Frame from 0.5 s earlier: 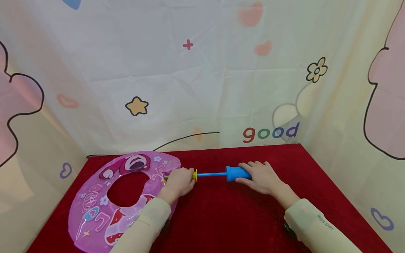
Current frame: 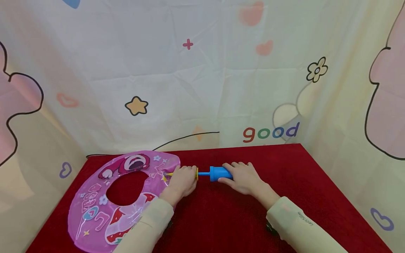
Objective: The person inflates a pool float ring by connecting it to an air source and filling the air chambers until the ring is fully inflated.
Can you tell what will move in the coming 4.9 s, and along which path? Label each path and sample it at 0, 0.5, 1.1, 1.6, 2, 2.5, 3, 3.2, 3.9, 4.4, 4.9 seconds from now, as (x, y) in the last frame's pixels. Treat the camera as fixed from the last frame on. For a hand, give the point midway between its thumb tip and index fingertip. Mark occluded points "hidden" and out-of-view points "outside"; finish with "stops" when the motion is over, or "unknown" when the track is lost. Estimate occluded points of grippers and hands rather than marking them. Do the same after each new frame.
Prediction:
blue and yellow hand air pump: (215, 174) (217, 176) (227, 174) (219, 173) (213, 171) (222, 171) (227, 170) (225, 171) (213, 171) (221, 171) (229, 167)
right hand: (223, 170) (226, 172) (242, 170) (229, 169) (219, 168) (235, 168) (243, 166) (237, 167) (217, 167) (232, 168) (246, 164)

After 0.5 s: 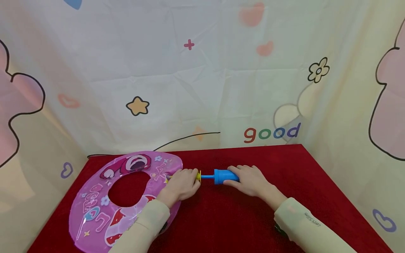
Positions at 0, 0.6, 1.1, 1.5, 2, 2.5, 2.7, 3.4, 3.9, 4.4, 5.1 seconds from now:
blue and yellow hand air pump: (218, 176) (228, 175) (220, 173) (214, 171) (223, 171) (228, 170) (226, 171) (214, 171) (222, 171) (230, 168) (221, 170)
left hand: (199, 176) (199, 173) (202, 171) (205, 168) (202, 170) (199, 170) (200, 169) (204, 169) (200, 171) stops
right hand: (227, 173) (243, 170) (230, 169) (220, 168) (236, 168) (244, 166) (238, 168) (218, 168) (232, 168) (247, 164) (231, 166)

